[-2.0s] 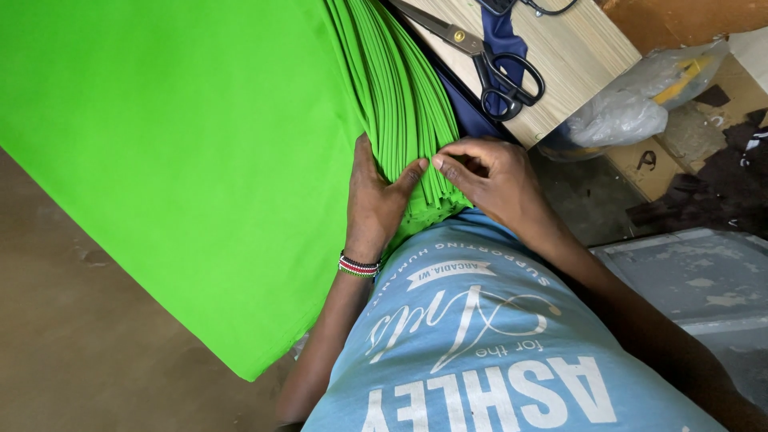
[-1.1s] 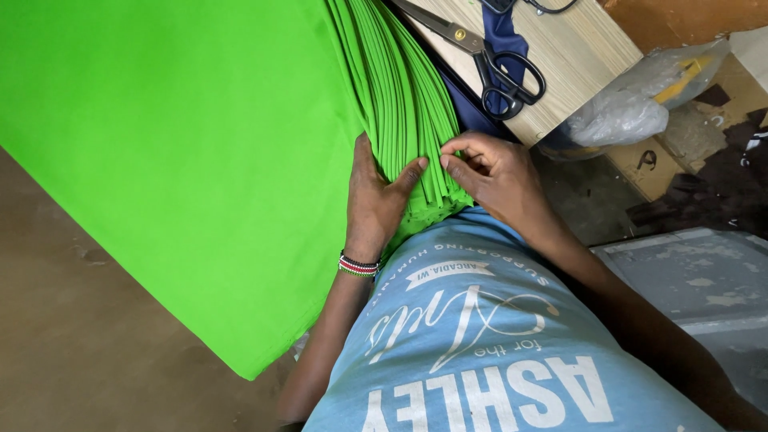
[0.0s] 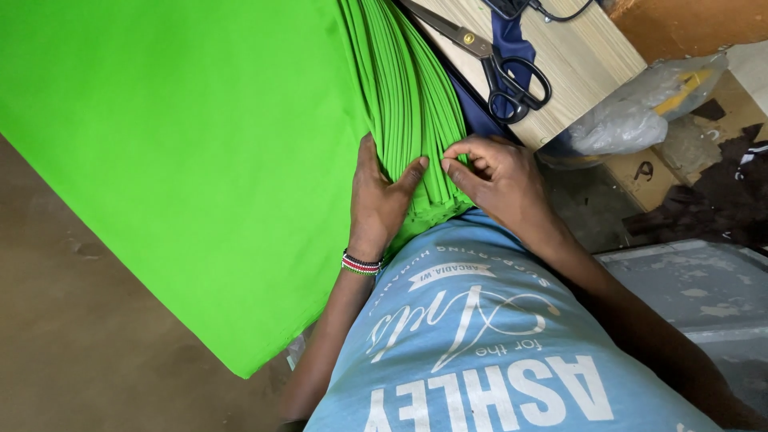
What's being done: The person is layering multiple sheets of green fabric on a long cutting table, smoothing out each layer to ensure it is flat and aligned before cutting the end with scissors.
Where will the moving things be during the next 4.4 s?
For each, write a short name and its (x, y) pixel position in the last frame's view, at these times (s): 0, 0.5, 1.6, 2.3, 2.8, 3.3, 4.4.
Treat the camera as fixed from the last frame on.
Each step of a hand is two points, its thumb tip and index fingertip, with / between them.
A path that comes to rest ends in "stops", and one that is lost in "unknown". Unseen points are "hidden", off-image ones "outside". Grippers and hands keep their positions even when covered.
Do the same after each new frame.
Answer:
stack of green fabric sheets: (230, 132) (231, 129) (227, 137) (225, 141) stops
left hand: (424, 156)/(368, 136) (423, 155)/(366, 136) (416, 156)/(366, 138) (410, 163)/(363, 149) (409, 166)/(401, 169) stops

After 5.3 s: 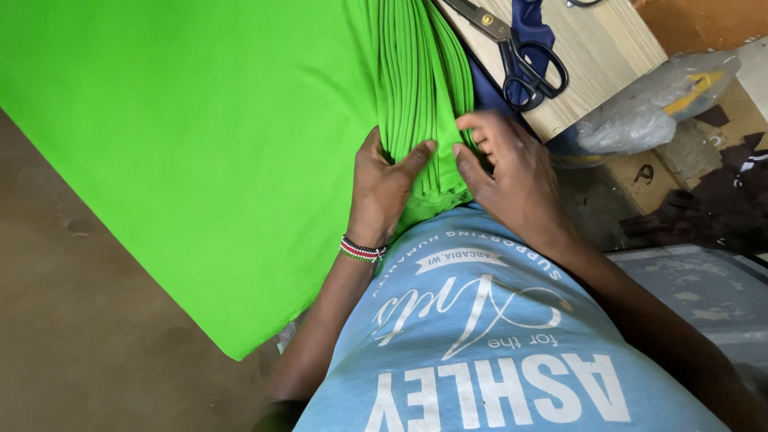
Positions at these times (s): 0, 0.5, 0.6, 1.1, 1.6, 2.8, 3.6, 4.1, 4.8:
stack of green fabric sheets: (234, 120) (230, 116) (228, 114) (227, 113) (230, 116) (230, 121) (231, 124) (232, 126) (226, 137)
left hand: (427, 140)/(407, 127) (406, 147)/(403, 144) (404, 146)/(401, 144) (403, 147)/(400, 148) (404, 148)/(401, 150) (396, 145)/(400, 148) (403, 144)/(407, 154) (413, 153)/(405, 157) (405, 152)/(366, 177)
right hand: (458, 151)/(459, 125) (449, 157)/(448, 144) (456, 156)/(456, 135) (455, 153)/(456, 138) (440, 156)/(445, 144) (448, 152)/(445, 141) (438, 150)/(442, 142) (441, 151)/(445, 137) (509, 130)/(517, 95)

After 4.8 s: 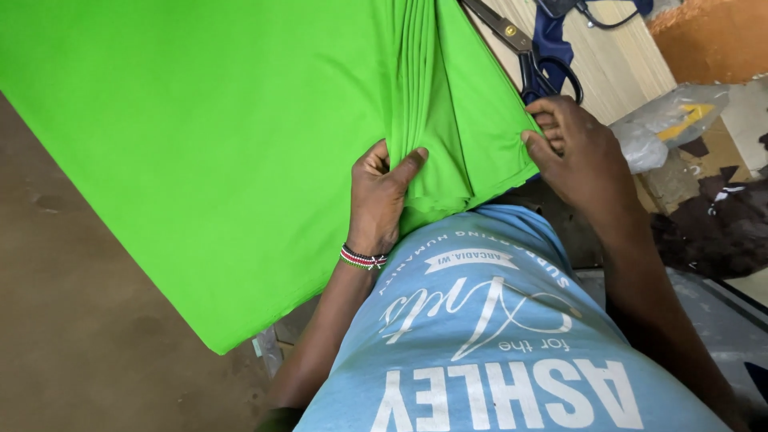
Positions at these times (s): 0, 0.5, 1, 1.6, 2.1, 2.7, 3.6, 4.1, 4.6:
left hand: (426, 153)/(386, 175) (438, 151)/(429, 156) (434, 153)/(423, 160) (424, 149)/(420, 163) (431, 149)/(416, 170) (436, 158)/(422, 165) (421, 150)/(424, 162) (413, 146)/(421, 162) (423, 148)/(417, 164)
right hand: (530, 141)/(541, 108) (451, 131)/(461, 124) (478, 130)/(480, 112) (468, 143)/(466, 130) (469, 142)/(468, 130) (459, 148)/(458, 138) (449, 152)/(454, 138) (466, 144)/(456, 133) (460, 140)/(460, 137)

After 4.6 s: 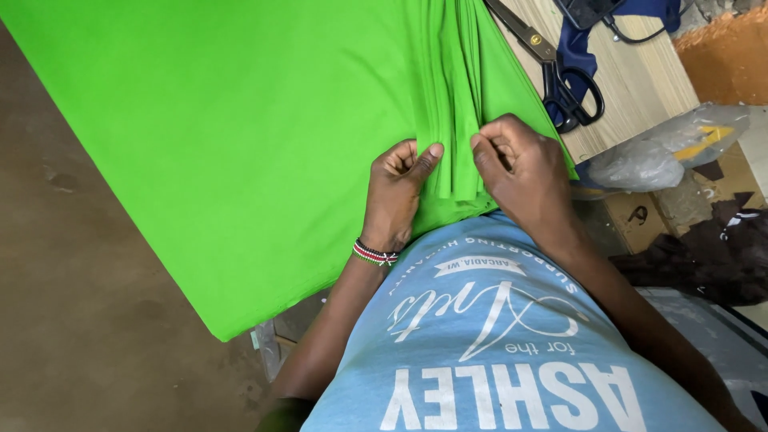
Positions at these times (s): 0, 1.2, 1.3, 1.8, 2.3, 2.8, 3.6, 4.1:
left hand: (440, 146)/(433, 161) (449, 147)/(444, 156) (442, 143)/(441, 153) (454, 153)/(446, 161) (444, 156)/(443, 158) (456, 156)/(444, 142) (469, 170)/(451, 155) (450, 150)/(445, 153)
right hand: (479, 139)/(478, 136) (472, 144)/(472, 134) (486, 140)/(489, 126) (464, 144)/(466, 134) (479, 135)/(477, 126) (461, 146)/(463, 130) (461, 144)/(460, 135) (473, 149)/(463, 134)

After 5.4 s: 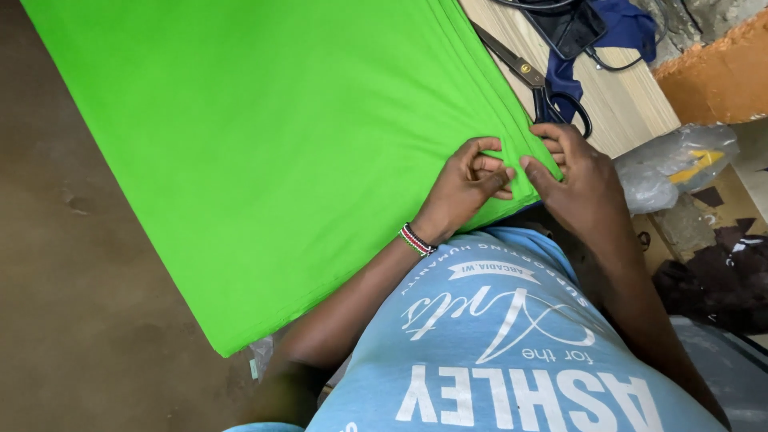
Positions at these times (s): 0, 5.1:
stack of green fabric sheets: (278, 132) (239, 117)

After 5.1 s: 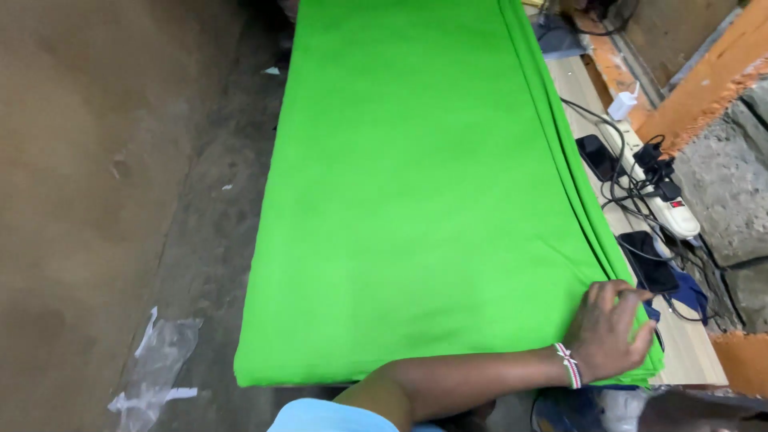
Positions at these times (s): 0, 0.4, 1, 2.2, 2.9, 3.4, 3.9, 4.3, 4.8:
stack of green fabric sheets: (426, 198) (439, 205) (439, 205) (439, 205) (439, 205) (439, 205) (452, 208) (433, 205) (435, 204)
small brown fabric piece: hidden hidden (632, 321) (637, 315) (645, 312) (640, 318) (665, 323) (658, 327) (649, 331)
left hand: (648, 332)/(648, 302) (624, 345)/(644, 321) (605, 302)/(603, 296) (610, 314)/(599, 293) (649, 339)/(652, 321) (615, 272)/(602, 263) (655, 299)/(630, 262) (653, 326)/(640, 301) (637, 294)/(634, 275)

